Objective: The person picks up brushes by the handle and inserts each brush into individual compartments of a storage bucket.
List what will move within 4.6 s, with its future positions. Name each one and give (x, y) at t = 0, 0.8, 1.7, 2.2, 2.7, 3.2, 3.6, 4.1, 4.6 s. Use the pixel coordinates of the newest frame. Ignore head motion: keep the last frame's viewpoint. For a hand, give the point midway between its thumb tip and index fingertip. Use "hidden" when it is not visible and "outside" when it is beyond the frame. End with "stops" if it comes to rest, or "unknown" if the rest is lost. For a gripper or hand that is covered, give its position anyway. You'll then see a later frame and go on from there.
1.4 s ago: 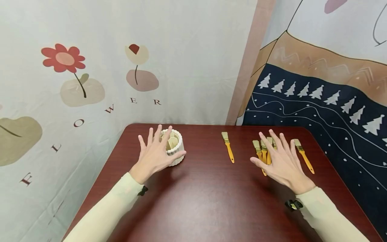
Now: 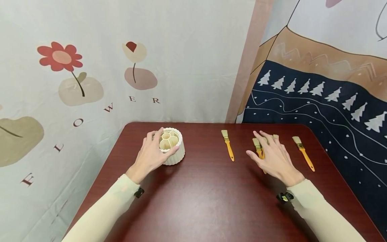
white ribbed storage bucket: (172, 146) (174, 148) (178, 150) (182, 152) (187, 153) (190, 154) (194, 155) (198, 155) (201, 156)
left hand: (164, 137) (166, 140) (170, 144) (174, 146) (180, 147) (184, 147) (188, 149) (192, 149) (195, 151)
right hand: (246, 142) (257, 141) (266, 141) (267, 143) (264, 146) (260, 149) stops

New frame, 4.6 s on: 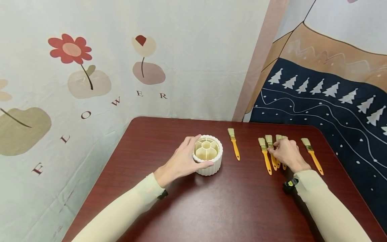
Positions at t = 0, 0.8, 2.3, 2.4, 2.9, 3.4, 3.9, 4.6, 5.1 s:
yellow-handled paintbrush: (272, 150) (272, 149) (277, 143) (277, 143) (276, 141) (273, 140) (268, 140) (258, 140) (251, 141)
right hand: (266, 150) (266, 149) (270, 142) (271, 142) (270, 139) (267, 138) (263, 137) (253, 138) (246, 140)

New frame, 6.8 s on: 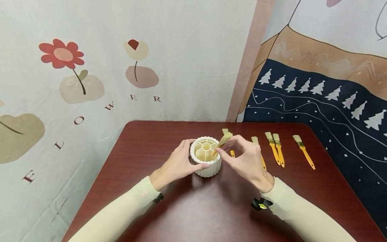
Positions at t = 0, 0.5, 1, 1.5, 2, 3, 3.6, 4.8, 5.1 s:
yellow-handled paintbrush: (220, 146) (217, 150) (216, 153) (215, 157) (213, 158) (211, 159) stops
right hand: (215, 149) (214, 151) (213, 154) (211, 157) (209, 161) (207, 162) (207, 161) (208, 161) (211, 160)

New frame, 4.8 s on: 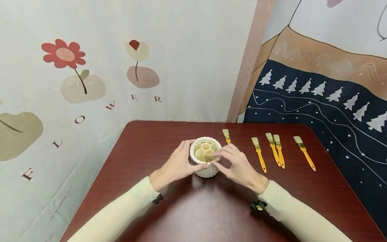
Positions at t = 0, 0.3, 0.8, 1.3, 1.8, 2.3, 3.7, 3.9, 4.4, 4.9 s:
right hand: (207, 161) (210, 160) (221, 152) (229, 147) (232, 144) (231, 141) (224, 141) stops

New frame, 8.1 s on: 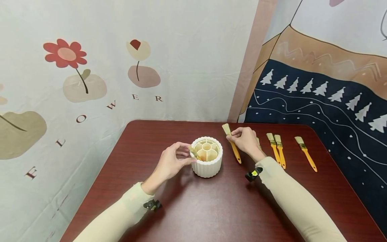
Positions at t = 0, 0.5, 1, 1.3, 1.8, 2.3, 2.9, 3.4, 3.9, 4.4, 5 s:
yellow-handled paintbrush: (232, 142) (231, 141) (231, 140) (231, 139) (228, 139) (226, 140) (220, 138) (214, 139) (210, 145) (207, 151) (204, 155)
right hand: (225, 137) (224, 135) (224, 134) (224, 133) (222, 134) (219, 135) (215, 135) (211, 138) (207, 145) (204, 150) (203, 157)

